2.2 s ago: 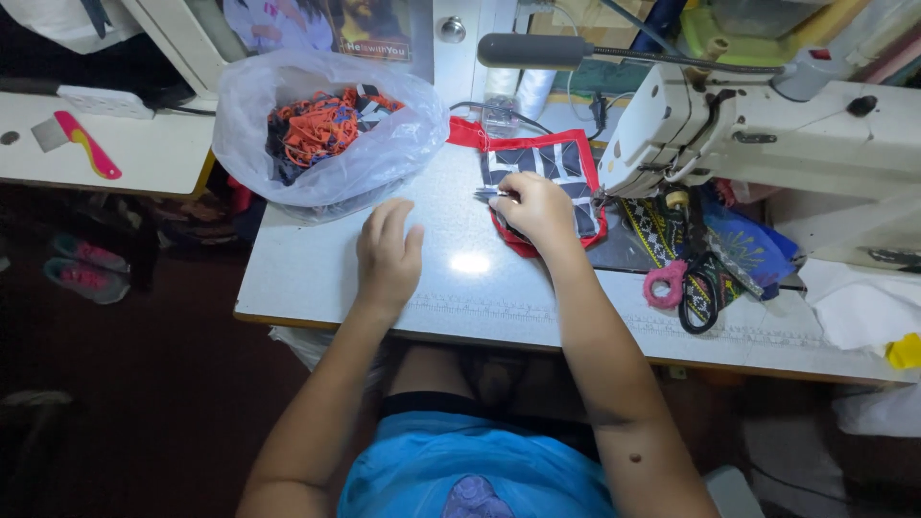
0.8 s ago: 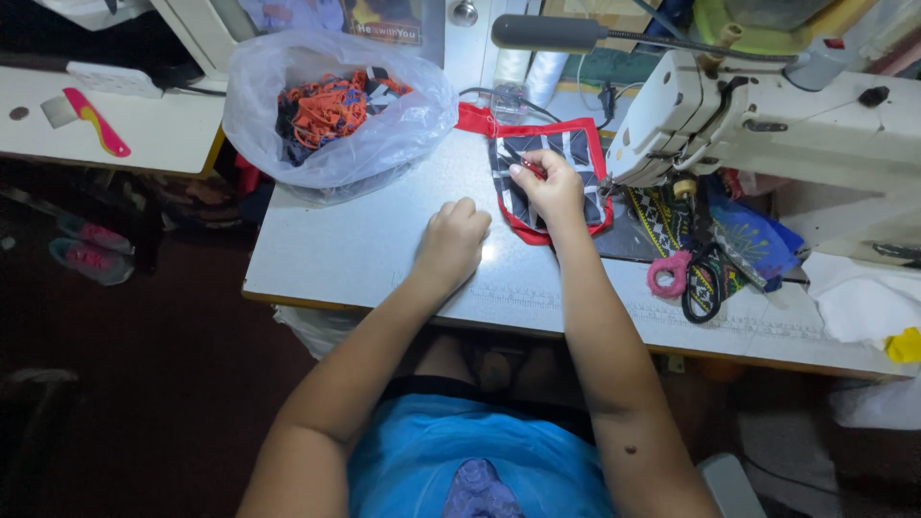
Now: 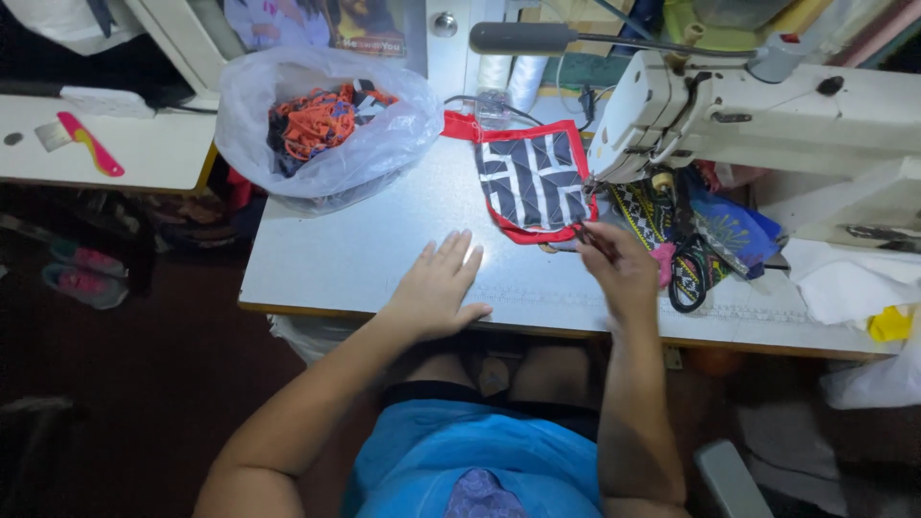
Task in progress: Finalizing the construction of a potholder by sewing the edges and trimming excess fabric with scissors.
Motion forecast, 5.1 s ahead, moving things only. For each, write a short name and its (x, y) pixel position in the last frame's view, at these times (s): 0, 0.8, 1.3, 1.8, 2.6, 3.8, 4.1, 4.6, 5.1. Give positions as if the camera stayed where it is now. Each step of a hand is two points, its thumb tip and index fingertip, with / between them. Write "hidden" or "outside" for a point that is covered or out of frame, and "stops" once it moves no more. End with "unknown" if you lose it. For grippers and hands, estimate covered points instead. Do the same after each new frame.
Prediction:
black-and-white potholder with red binding: (534, 181) (534, 181) (534, 181) (534, 172) (537, 172) (537, 160) (536, 163) stops
dark red thread snips: (594, 240) (743, 303) (778, 282) (765, 266) stops
left hand: (493, 310)/(479, 250) (297, 117)/(324, 122) (350, 112)/(354, 107) (582, 219)/(583, 188) (581, 219)/(582, 184) (578, 207)/(579, 173) (556, 234)/(560, 216) (564, 207)/(566, 197) (580, 165)/(575, 139)
right hand: (575, 249)/(586, 226) (726, 314)/(744, 278) (716, 245)/(733, 223) (605, 239)/(590, 225) (602, 235)/(591, 226) (602, 235)/(587, 214) (605, 235)/(585, 214) (598, 235)/(581, 215) (597, 231)/(580, 217)

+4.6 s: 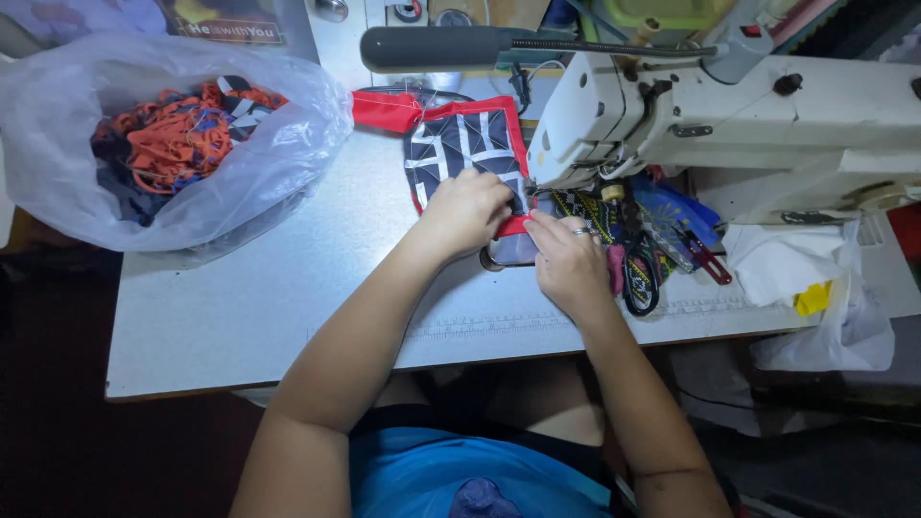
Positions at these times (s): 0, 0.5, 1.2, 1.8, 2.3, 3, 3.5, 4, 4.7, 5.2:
left hand: (505, 216)/(507, 203) (518, 165)/(510, 131) (510, 170)/(495, 126) stops
right hand: (546, 248)/(526, 226) (544, 243)/(525, 228) (626, 214)/(620, 204) (602, 185)/(617, 192) (602, 187)/(617, 191) (626, 175)/(600, 206) (596, 201)/(624, 193) (614, 192)/(618, 191) (605, 191)/(620, 184) (609, 191)/(600, 193)

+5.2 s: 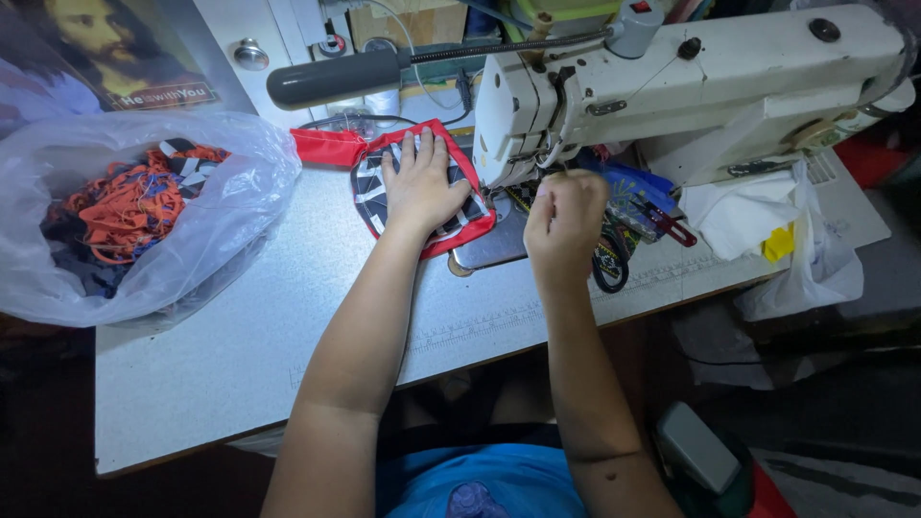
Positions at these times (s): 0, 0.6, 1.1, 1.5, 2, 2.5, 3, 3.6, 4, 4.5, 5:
left hand: (462, 183)/(440, 140) (463, 183)/(439, 140) (463, 181)/(440, 139) (463, 183)/(440, 141) (462, 184)/(441, 141) (466, 255)/(464, 227) (456, 233)/(452, 235) (474, 251)/(471, 234) (468, 230)/(464, 226) (470, 228)/(483, 224) (469, 226)/(479, 220)
right hand: (552, 184)/(543, 187) (550, 187)/(541, 192) (553, 182)/(547, 180) (549, 182)/(555, 182) (547, 182)/(560, 176) (540, 219)/(528, 212) (491, 225)/(494, 216) (493, 236)/(493, 219) (495, 223)/(498, 221) (496, 222)/(501, 223) (500, 205)/(501, 211)

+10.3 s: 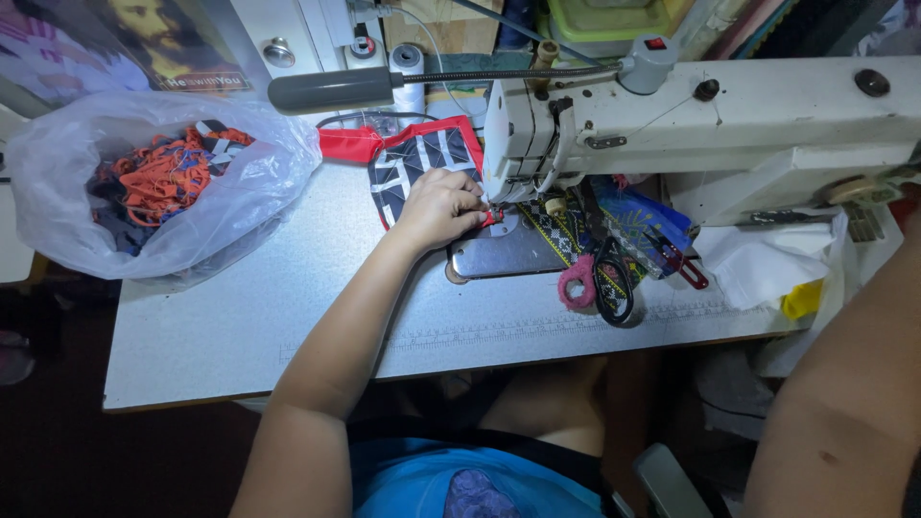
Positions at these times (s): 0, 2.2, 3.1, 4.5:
black-and-white potholder with red binding: (430, 178) (425, 181) (410, 218) (444, 281)
left hand: (482, 218)/(483, 210) (469, 215)/(476, 217) (471, 243)/(478, 221) (493, 313)/(505, 282)

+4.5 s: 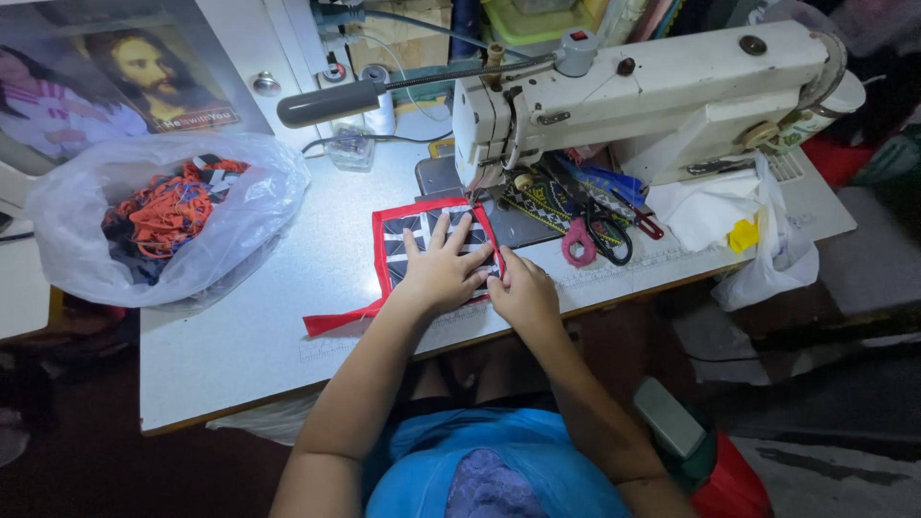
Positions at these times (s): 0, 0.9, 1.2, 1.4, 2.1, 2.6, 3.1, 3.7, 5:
black-and-white potholder with red binding: (437, 256) (437, 256) (437, 252) (436, 253) (434, 251) (434, 248) (434, 243) (427, 222) (420, 207)
left hand: (485, 273)/(491, 247) (492, 317)/(496, 280) (491, 326)/(494, 291) (478, 308)/(482, 286) (472, 283)/(480, 241) (471, 282)/(481, 241) (473, 277)/(480, 236) (468, 249)/(470, 214) (463, 227)/(466, 208)
right hand: (493, 281)/(503, 249) (504, 284)/(493, 259) (498, 287)/(490, 262) (500, 287)/(490, 262) (498, 298)/(487, 273) (495, 294)/(487, 272) (489, 286)/(487, 264) (479, 257)/(482, 238) (482, 241)/(477, 220)

